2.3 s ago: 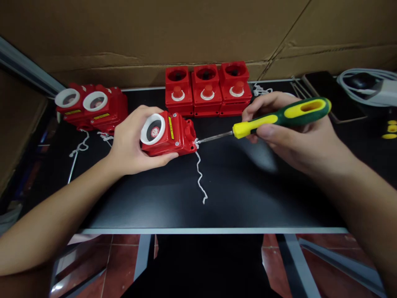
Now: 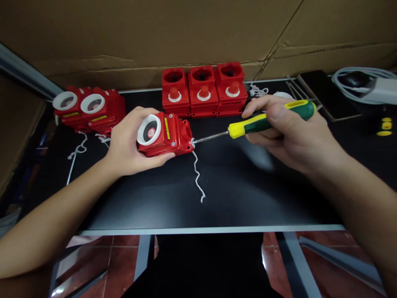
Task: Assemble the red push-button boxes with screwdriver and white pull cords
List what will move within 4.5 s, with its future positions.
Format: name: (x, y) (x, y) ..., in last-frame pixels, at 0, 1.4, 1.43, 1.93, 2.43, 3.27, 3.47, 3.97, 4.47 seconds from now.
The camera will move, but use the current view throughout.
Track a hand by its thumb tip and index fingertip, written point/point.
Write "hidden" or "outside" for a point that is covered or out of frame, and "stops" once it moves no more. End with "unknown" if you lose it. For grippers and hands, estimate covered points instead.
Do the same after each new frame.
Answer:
red push-button box: (166, 134) (173, 142) (173, 142) (173, 138) (164, 136) (164, 140) stops
green and yellow screwdriver: (264, 122) (245, 141) (244, 141) (257, 132) (234, 184) (310, 103) (322, 75) (261, 128) (207, 180)
white pull cord: (197, 175) (196, 175) (196, 175) (195, 174) (196, 175) (196, 176) (196, 174) (193, 178) (186, 174)
small silver screw: (193, 142) (179, 167) (179, 167) (198, 163) hidden hidden hidden hidden hidden
left hand: (175, 156)/(164, 119) (184, 170)/(183, 167) (184, 169)/(182, 166) (179, 160)/(184, 157) (189, 176)/(188, 177) (185, 175)/(188, 175) (181, 178)/(189, 180) (167, 162)/(183, 171) (152, 130)/(163, 132)
right hand: (261, 103)/(247, 120) (235, 135)/(234, 140) (235, 135)/(233, 140) (253, 113)/(247, 130) (207, 172)/(204, 165) (264, 108)/(267, 107) (290, 84)/(293, 82) (233, 149)/(236, 123) (193, 183)/(191, 171)

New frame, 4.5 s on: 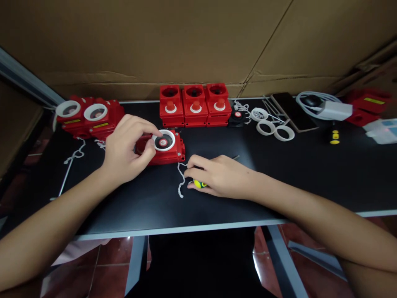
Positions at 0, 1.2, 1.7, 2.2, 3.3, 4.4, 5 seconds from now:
red push-button box: (161, 147) (163, 147) (163, 147) (175, 156) (189, 174) stops
green and yellow screwdriver: (200, 183) (284, 94) (283, 89) (356, 76) hidden (264, 128) (269, 143)
white pull cord: (182, 176) (257, 95) hidden hidden hidden hidden hidden
left hand: (152, 136)/(161, 138) (153, 138)/(162, 144) (156, 145)/(162, 134) (162, 157)/(171, 142) (181, 191)/(190, 160) stops
right hand: (187, 186)/(186, 175) (263, 95)/(258, 94) (267, 94)/(268, 82) (326, 87)/(356, 46) unknown

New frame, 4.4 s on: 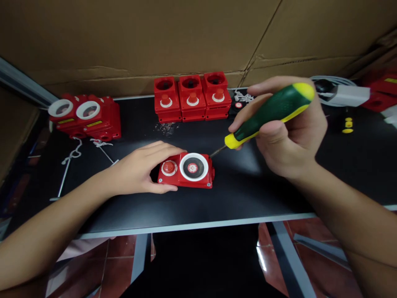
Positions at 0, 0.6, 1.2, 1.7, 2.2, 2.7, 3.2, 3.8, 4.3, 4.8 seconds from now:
green and yellow screwdriver: (264, 118) (269, 135) (275, 157) (263, 122) (253, 115) (258, 119) (249, 114) (252, 122) (254, 122) (257, 120)

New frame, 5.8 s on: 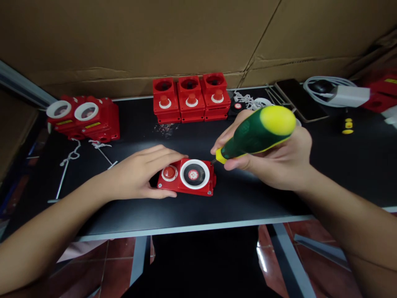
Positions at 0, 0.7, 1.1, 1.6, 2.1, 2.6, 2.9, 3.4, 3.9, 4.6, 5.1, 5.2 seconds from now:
green and yellow screwdriver: (251, 135) (251, 133) (237, 122) (249, 122) (254, 122) (252, 124) (247, 115) (255, 130) (244, 119) (247, 115) (253, 116) (254, 119)
right hand: (213, 172)/(222, 154) (210, 182)/(217, 152) (216, 163)/(209, 141) (208, 171)/(210, 154) (217, 166)/(212, 145) (207, 171)/(211, 150) (217, 159)/(205, 140) (209, 170)/(212, 148) (210, 173)/(210, 155) (218, 163)/(209, 149) (219, 160)/(210, 149) (221, 165)/(211, 155)

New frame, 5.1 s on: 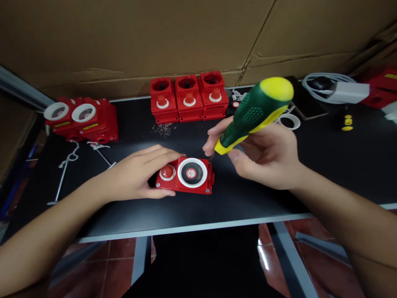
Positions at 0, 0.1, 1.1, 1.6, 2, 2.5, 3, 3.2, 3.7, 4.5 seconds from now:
green and yellow screwdriver: (250, 115) (251, 118) (255, 134) (247, 114) (253, 124) (251, 129) (256, 118) (254, 115) (237, 108) (286, 95)
long silver screw: (209, 161) (209, 161) (209, 160) (208, 161) (209, 160) (209, 160) (209, 160) (209, 159) (209, 159) (192, 137)
left hand: (175, 193)/(185, 160) (175, 194)/(185, 160) (176, 194)/(185, 160) (176, 194)/(185, 160) (176, 193)/(186, 159) (176, 193)/(186, 159) (175, 192)/(184, 159) (176, 193)/(184, 159) (175, 192)/(185, 159) (176, 190)/(188, 150)
right hand: (217, 160)/(207, 148) (219, 165)/(208, 155) (206, 178)/(210, 161) (222, 156)/(206, 149) (209, 168)/(205, 156) (218, 166)/(207, 157) (214, 158)/(207, 150) (215, 161)/(206, 150) (211, 161)/(205, 139) (235, 120)/(240, 110)

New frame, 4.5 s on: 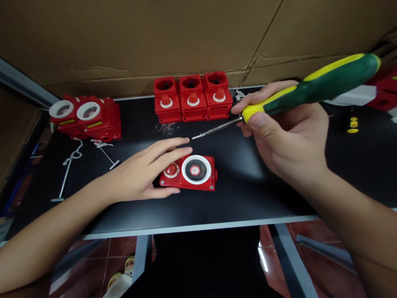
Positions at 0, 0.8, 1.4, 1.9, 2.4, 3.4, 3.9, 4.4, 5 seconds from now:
red push-button box: (189, 172) (189, 173) (192, 179) (189, 169) (188, 165) (192, 158) stops
green and yellow screwdriver: (295, 95) (291, 101) (234, 178) (293, 89) (287, 80) (280, 100) (260, 122) (278, 117) (284, 126)
long silver screw: (197, 137) (192, 151) (197, 156) (264, 81) hidden hidden hidden hidden hidden
left hand: (178, 189)/(192, 150) (179, 186)/(198, 155) (182, 189)/(202, 161) (179, 182)/(195, 153) (164, 177)/(185, 145) (173, 177)/(182, 146) (174, 174)/(183, 149) stops
right hand: (242, 119)/(246, 110) (242, 121)/(239, 127) (200, 163)/(192, 159) (267, 79)/(261, 78) (269, 96)/(280, 76) (233, 137)/(234, 140) (225, 159)/(226, 156) (227, 151)/(228, 154) (228, 164)/(230, 160)

